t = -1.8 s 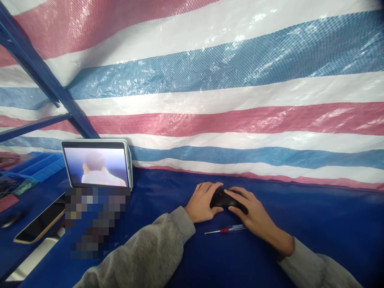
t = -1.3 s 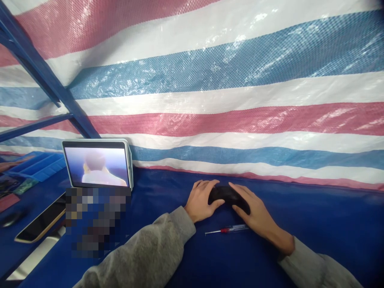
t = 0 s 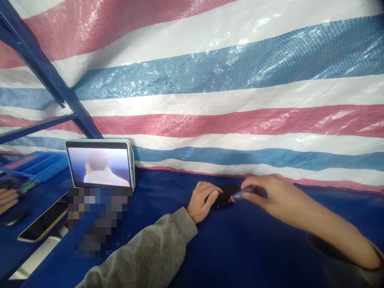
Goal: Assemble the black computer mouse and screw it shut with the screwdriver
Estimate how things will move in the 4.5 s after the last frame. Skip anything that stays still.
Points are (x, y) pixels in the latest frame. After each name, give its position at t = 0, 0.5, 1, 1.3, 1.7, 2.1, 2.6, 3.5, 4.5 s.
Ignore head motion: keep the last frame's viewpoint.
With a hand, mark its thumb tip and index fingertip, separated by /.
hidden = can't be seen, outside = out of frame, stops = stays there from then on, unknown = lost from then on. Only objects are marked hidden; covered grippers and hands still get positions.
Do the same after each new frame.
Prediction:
small screwdriver with red and clear handle: (235, 197) (237, 186) (236, 189) (233, 191) (238, 183) (247, 180) (246, 183) (249, 187) (246, 188)
left hand: (217, 191)/(224, 194) (224, 194)/(223, 195) (225, 197)/(223, 198) (229, 202)/(225, 202) (231, 209)/(228, 189) (225, 204)/(231, 192) stops
right hand: (243, 193)/(244, 198) (248, 183)/(249, 185) (246, 184)/(246, 186) (237, 187)/(235, 187) (241, 180)/(243, 182) (247, 174)/(252, 178) (245, 177)/(252, 182) (248, 176)/(245, 181) (239, 178)/(244, 180)

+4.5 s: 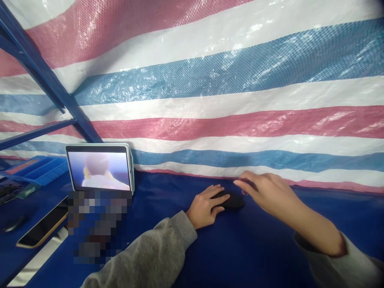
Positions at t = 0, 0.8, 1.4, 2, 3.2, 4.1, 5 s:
small screwdriver with red and clear handle: (245, 190) (245, 189) (245, 189) (246, 187) (247, 189) (253, 192) (249, 191)

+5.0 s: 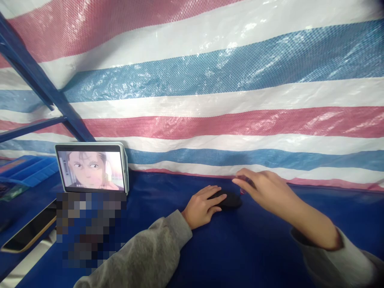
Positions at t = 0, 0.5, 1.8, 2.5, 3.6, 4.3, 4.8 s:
small screwdriver with red and clear handle: (243, 190) (242, 189) (242, 189) (246, 190) (242, 188) (243, 189) (237, 212)
right hand: (238, 178)/(238, 178) (242, 178)/(238, 177) (240, 181)/(235, 180) (238, 179)/(242, 184) (238, 178)/(240, 180) (240, 178)/(239, 178) (243, 207)/(238, 210)

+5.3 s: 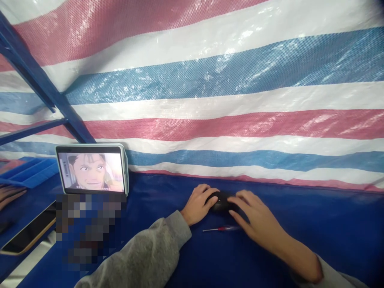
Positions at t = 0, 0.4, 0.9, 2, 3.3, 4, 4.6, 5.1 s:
left hand: (216, 197)/(220, 192) (217, 200)/(219, 196) (215, 199)/(220, 199) (214, 200)/(216, 204) (214, 196)/(218, 193) (215, 199)/(221, 197) (221, 210)/(225, 197) (223, 210)/(225, 193)
right hand: (231, 215)/(227, 204) (229, 211)/(226, 196) (229, 211)/(227, 196) (229, 211)/(227, 195) (229, 211)/(227, 195) (229, 211)/(227, 194) (230, 209)/(227, 194) (232, 205)/(229, 194)

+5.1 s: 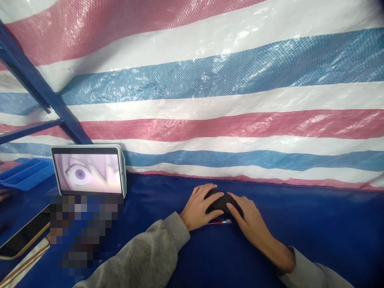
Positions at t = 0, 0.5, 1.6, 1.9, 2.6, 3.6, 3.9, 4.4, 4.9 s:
small screwdriver with red and clear handle: (220, 222) (222, 227) (234, 185) (234, 188) (235, 190) (235, 190) (233, 189) hidden hidden
right hand: (230, 205)/(228, 194) (242, 226)/(234, 225) (235, 177)/(238, 184) (230, 176)/(235, 181) (238, 181)/(225, 179) (240, 182)/(225, 176) (238, 187)/(221, 182) (237, 183)/(220, 179) (240, 182)/(226, 171)

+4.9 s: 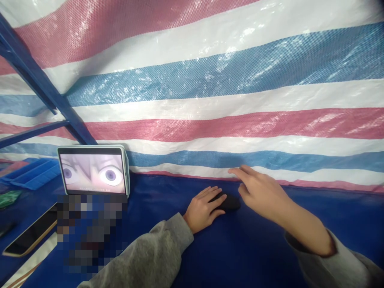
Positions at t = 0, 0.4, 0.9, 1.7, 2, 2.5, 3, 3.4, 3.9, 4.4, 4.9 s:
right hand: (245, 183)/(230, 172) (239, 182)/(228, 179) (245, 179)/(233, 174) (240, 184)/(227, 178) (237, 181)/(227, 178) (241, 180)/(230, 174) stops

